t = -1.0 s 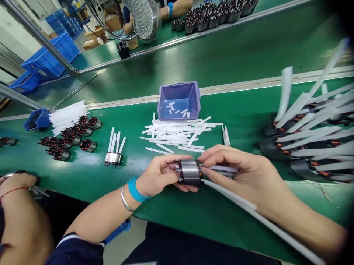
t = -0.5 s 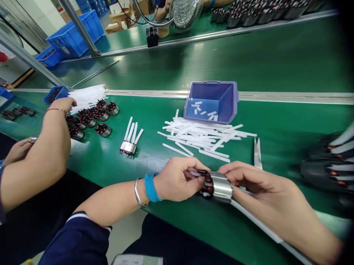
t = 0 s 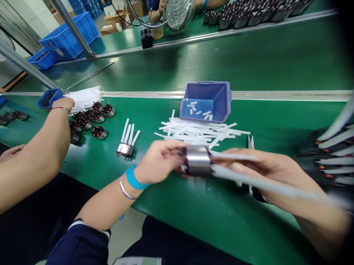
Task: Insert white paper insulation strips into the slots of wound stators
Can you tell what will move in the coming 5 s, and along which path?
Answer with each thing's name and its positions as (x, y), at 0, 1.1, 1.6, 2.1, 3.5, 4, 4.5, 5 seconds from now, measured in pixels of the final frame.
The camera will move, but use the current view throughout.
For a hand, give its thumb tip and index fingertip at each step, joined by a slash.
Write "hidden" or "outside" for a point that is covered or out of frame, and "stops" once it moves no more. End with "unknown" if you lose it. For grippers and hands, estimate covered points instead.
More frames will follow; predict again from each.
wound stator with long paper strips: (197, 161) (194, 165) (211, 174) (214, 184) (196, 171) (204, 176) (222, 183) (197, 177)
white paper strip: (233, 156) (244, 173) (250, 178) hidden hidden hidden hidden hidden
left hand: (198, 165)/(196, 154) (196, 168)/(206, 150) (202, 174)/(204, 166) (204, 182)/(210, 176) (202, 179)/(211, 162) (204, 181)/(209, 168) (206, 181)/(217, 178) (202, 175)/(207, 174)
right hand: (221, 167)/(215, 166) (223, 176)/(223, 174) (210, 177)/(217, 176) (216, 177)/(226, 184) (223, 181)/(222, 176) (211, 179)/(217, 178) (215, 187)/(225, 186) (248, 182)/(240, 184)

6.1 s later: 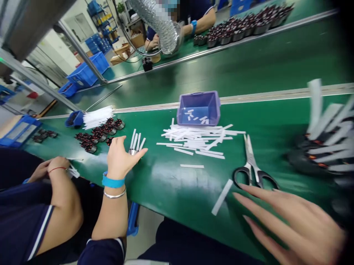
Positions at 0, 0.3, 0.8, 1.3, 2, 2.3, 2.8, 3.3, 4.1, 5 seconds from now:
wound stator with four short strips: (133, 152) (132, 150) (144, 144) stops
wound steel stator: (113, 142) (113, 142) (114, 144) (115, 146) (207, 169) (209, 179) (207, 187) (210, 189) (193, 179) (207, 182)
white paper strip: (222, 197) (198, 186) (189, 179) (197, 178) (234, 173) (227, 176) hidden hidden (227, 183) hidden
white paper strip: hidden hidden hidden hidden hidden hidden hidden hidden (189, 152) (192, 173)
left hand: (145, 148)/(130, 138) (143, 147)/(136, 146) (129, 143)/(116, 135) (123, 145)/(113, 144) (195, 176)/(212, 157) (204, 180)/(213, 165) (200, 189)/(206, 181) (195, 191)/(208, 182) (195, 179)/(204, 175) (202, 182)/(207, 172)
right hand: (241, 212)/(221, 196) (207, 183)/(206, 189) (197, 180)/(199, 183) (201, 178)/(200, 182) (216, 170)/(220, 172) (206, 177)/(218, 177) (207, 179)/(221, 192) (209, 179)/(229, 193) (193, 152)/(195, 155) (208, 176)/(215, 180)

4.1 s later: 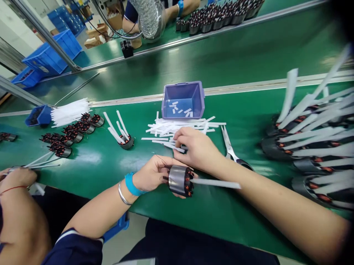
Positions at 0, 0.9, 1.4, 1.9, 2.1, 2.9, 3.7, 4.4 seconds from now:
wound steel stator: (180, 180) (193, 179) (193, 180) (195, 184) (183, 172) (174, 168) (186, 174) (187, 178)
white paper strip: (216, 183) hidden hidden hidden (212, 176) (194, 176) hidden hidden
white paper strip: (175, 148) (179, 171) (188, 169) (198, 167) (202, 166) (198, 167) hidden hidden
left hand: (184, 182)/(191, 173) (189, 180)/(193, 168) (189, 181)/(194, 172) (188, 187)/(194, 178) (178, 173)/(181, 163) (181, 171)/(175, 141) (184, 176)/(184, 162) (180, 181)/(184, 172)
right hand: (179, 148)/(181, 151) (195, 173)/(201, 176) (192, 175)/(208, 185) (198, 176)/(220, 185) (196, 163)/(201, 169) (196, 169)/(201, 170) (187, 173)/(194, 171) (188, 173)/(193, 176)

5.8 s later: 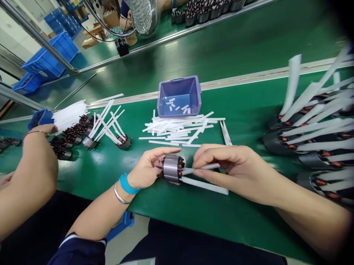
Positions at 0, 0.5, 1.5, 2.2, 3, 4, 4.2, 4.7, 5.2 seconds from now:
wound steel stator: (173, 169) (183, 170) (186, 190) (168, 174) (183, 176) (188, 174) (189, 174) (180, 179) (167, 170)
white paper strip: (205, 185) (213, 194) (219, 218) (211, 198) (219, 192) (210, 193) (211, 196) (218, 197) (192, 161)
white paper strip: (201, 169) (196, 167) hidden (193, 171) hidden hidden hidden hidden hidden
white paper strip: hidden hidden hidden (197, 152) (198, 167) (172, 167) (172, 168) (194, 174) hidden
left hand: (176, 176)/(182, 152) (178, 171)/(184, 158) (182, 189)/(183, 181) (176, 173)/(182, 166) (181, 178)/(188, 166) (179, 172)/(184, 167) (180, 175)/(182, 170) (180, 183)/(181, 170) (180, 169)/(177, 160)
right hand: (195, 173)/(196, 174) (183, 171)/(192, 166) (188, 180)/(201, 188) (200, 159)/(206, 161) (189, 172)/(197, 172) (186, 176)/(191, 173) (187, 175)/(194, 177) (194, 159)/(199, 159) (196, 140)/(192, 141)

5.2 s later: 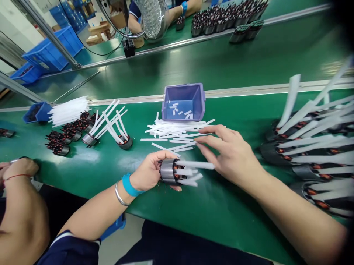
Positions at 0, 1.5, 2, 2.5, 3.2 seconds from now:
wound steel stator: (169, 172) (182, 178) (187, 182) (180, 175) (176, 168)
white paper strip: (195, 165) (210, 172) (209, 171) (206, 164) hidden
left hand: (183, 172)/(180, 163) (178, 176)/(183, 171) (184, 182)/(184, 176) (178, 176)/(180, 169) (175, 167)/(174, 163)
right hand: (199, 145)/(194, 145) (189, 178)/(190, 176) (189, 178)/(201, 185) (194, 164)/(196, 172) (188, 177)/(187, 177)

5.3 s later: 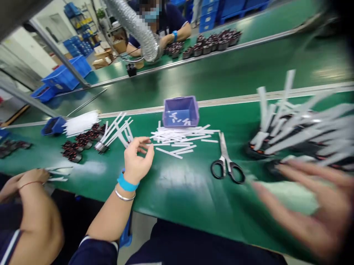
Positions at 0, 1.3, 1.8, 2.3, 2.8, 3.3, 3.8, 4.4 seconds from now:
wound stator with long splayed strips: (101, 146) (127, 127) (132, 126) stops
wound steel stator: (106, 133) (106, 133) (105, 133) (114, 154) (167, 165) (193, 167) (191, 173) (189, 182)
white paper strip: hidden (166, 154) (166, 154) (170, 160) (195, 166) (195, 164) (174, 167) (206, 179)
left hand: (152, 146)/(150, 140) (135, 126)/(119, 113) (112, 134)/(105, 129) (122, 158)/(114, 152) (166, 168)/(171, 157) (193, 178)/(199, 158) (187, 173)/(194, 168) (190, 184)/(194, 178)
right hand: (238, 186)/(242, 166) (172, 170)/(172, 167) (172, 164)/(176, 159) (178, 163)/(182, 165) (206, 165)/(205, 168) (198, 164)/(202, 167) (190, 172)/(201, 177) (187, 154)/(186, 154)

